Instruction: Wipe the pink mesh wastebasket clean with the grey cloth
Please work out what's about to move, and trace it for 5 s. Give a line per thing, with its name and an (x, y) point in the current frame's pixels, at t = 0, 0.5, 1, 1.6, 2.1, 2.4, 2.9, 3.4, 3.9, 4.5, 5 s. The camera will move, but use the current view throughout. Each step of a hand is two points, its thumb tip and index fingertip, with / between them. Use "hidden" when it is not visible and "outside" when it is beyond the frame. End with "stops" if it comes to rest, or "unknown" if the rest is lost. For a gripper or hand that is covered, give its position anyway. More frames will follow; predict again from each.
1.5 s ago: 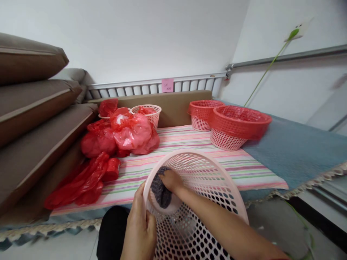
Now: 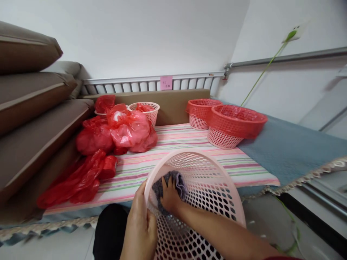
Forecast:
pink mesh wastebasket: (192, 211) (191, 210) (189, 208) (188, 210) (187, 210) (186, 210) (186, 211) (189, 209) (186, 204) (188, 197) (186, 198)
grey cloth: (169, 188) (161, 182) (159, 186) (174, 190) (159, 182) (164, 176) (167, 198) (165, 176) (172, 190) (163, 165) (174, 157)
left hand: (148, 208)/(148, 181) (149, 205)/(147, 179) (147, 206)/(145, 180) (145, 207)/(144, 179) (144, 204)/(144, 178) (142, 202)/(140, 177) (142, 205)/(141, 181) (146, 205)/(144, 180) (142, 203)/(139, 178) (149, 207)/(147, 177) (150, 209)/(148, 179)
right hand: (161, 197)/(163, 176) (157, 203)/(147, 186) (160, 204)/(149, 198) (167, 192)/(165, 185) (148, 195)/(146, 193) (160, 182)/(155, 180) (160, 210)/(156, 205) (158, 181)/(153, 179) (175, 184)/(164, 178) (172, 178)/(147, 174) (183, 156)/(168, 147)

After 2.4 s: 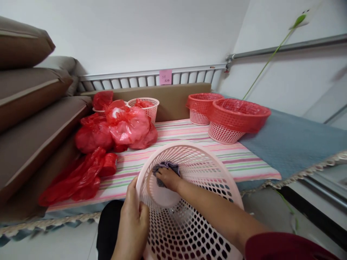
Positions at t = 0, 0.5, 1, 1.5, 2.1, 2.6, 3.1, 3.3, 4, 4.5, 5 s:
pink mesh wastebasket: (187, 207) (187, 208) (191, 206) (187, 200) (190, 193) (187, 195) (192, 193) (186, 193) (165, 197) (161, 200) (158, 202)
grey cloth: (165, 172) (168, 193) (165, 172) (173, 186) (163, 162) (175, 154) (219, 169) (212, 160) (173, 151) (196, 171) (158, 151)
left hand: (142, 199)/(140, 175) (142, 202)/(141, 178) (146, 202)/(144, 177) (142, 200)/(139, 175) (150, 204)/(147, 174) (151, 206)/(148, 176) (153, 210)/(150, 179) (137, 205)/(138, 176) (131, 164)/(140, 159) (125, 170)/(129, 171) (127, 161)/(132, 163)
right hand: (161, 177)/(156, 176) (162, 205)/(158, 200) (159, 177)/(154, 176) (175, 181)/(165, 174) (173, 176)/(146, 171) (184, 152)/(168, 143) (220, 162)/(217, 153) (212, 152)/(207, 140) (181, 147)/(170, 137) (197, 163)/(196, 151) (169, 147)/(154, 138)

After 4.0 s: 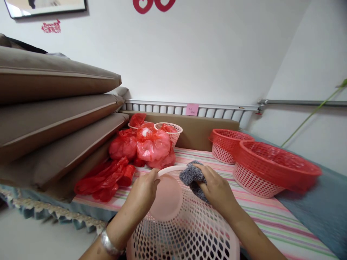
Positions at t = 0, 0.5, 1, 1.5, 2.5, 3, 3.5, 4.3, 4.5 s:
pink mesh wastebasket: (182, 220) (177, 222) (175, 222) (164, 222) (165, 221) (162, 223) (154, 223) (157, 202) (159, 207)
grey cloth: (194, 179) (215, 210) (180, 175) (201, 203) (198, 195) (186, 186) (193, 210) (177, 190) (183, 191)
left hand: (157, 178)/(165, 177) (151, 182)/(154, 185) (155, 175)/(158, 178) (142, 177)/(142, 181) (145, 172)/(144, 177) (152, 172)/(153, 173) (142, 174)/(138, 180) (149, 184)/(156, 177) (150, 184)/(155, 178)
right hand: (202, 178)/(192, 166) (216, 201)/(217, 188) (191, 174)/(179, 162) (205, 197)/(204, 182) (203, 192)/(202, 176) (197, 188)/(188, 170) (198, 206)/(198, 187) (188, 197)/(180, 181) (195, 199)/(187, 181)

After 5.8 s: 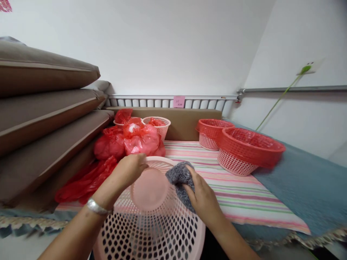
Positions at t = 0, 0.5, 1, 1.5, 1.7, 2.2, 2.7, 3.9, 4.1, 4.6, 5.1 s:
pink mesh wastebasket: (151, 212) (140, 215) (148, 216) (143, 217) (147, 217) (151, 214) (155, 217) (153, 204) (149, 198) (143, 201) (158, 189)
grey cloth: (182, 181) (172, 184) (167, 168) (179, 186) (180, 178) (178, 172) (179, 174) (175, 168) (183, 178) (177, 176) (176, 161)
left hand: (148, 163)/(144, 165) (134, 161)/(131, 167) (139, 163)/(138, 168) (129, 165)/(125, 172) (137, 164)/(133, 170) (146, 161)/(145, 163) (151, 166)/(151, 169) (146, 158)/(147, 163) (139, 157)/(139, 161) (144, 156)/(144, 157) (147, 154)/(147, 157)
right hand: (186, 182)/(186, 164) (175, 182)/(177, 167) (174, 168)/(167, 153) (182, 183)/(185, 168) (184, 178)/(182, 160) (182, 174)/(182, 158) (186, 177)/(184, 160) (182, 171)/(181, 155) (185, 181)/(190, 167) (182, 178)/(184, 164) (182, 163)/(182, 150)

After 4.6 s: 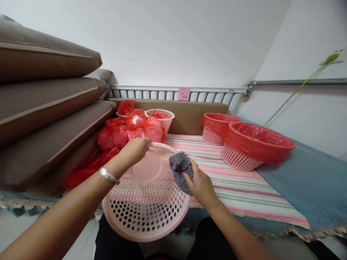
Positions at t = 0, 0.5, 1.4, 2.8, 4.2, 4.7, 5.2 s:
pink mesh wastebasket: (146, 192) (162, 182) (151, 181) (169, 189) (167, 180) (166, 179) (170, 177)
grey cloth: (181, 170) (180, 154) (174, 175) (187, 160) (183, 167) (184, 166) (190, 164)
left hand: (148, 148)/(148, 150) (151, 146)/(151, 150) (149, 161)/(157, 158) (166, 176)/(153, 166) (172, 194)/(164, 176) (171, 197)/(163, 178) (174, 196)/(169, 180)
right hand: (185, 171)/(188, 158) (186, 156)/(187, 144) (181, 179)/(181, 167) (194, 166)/(189, 154) (181, 170)/(180, 157) (181, 170)/(182, 159) (190, 158)/(190, 155)

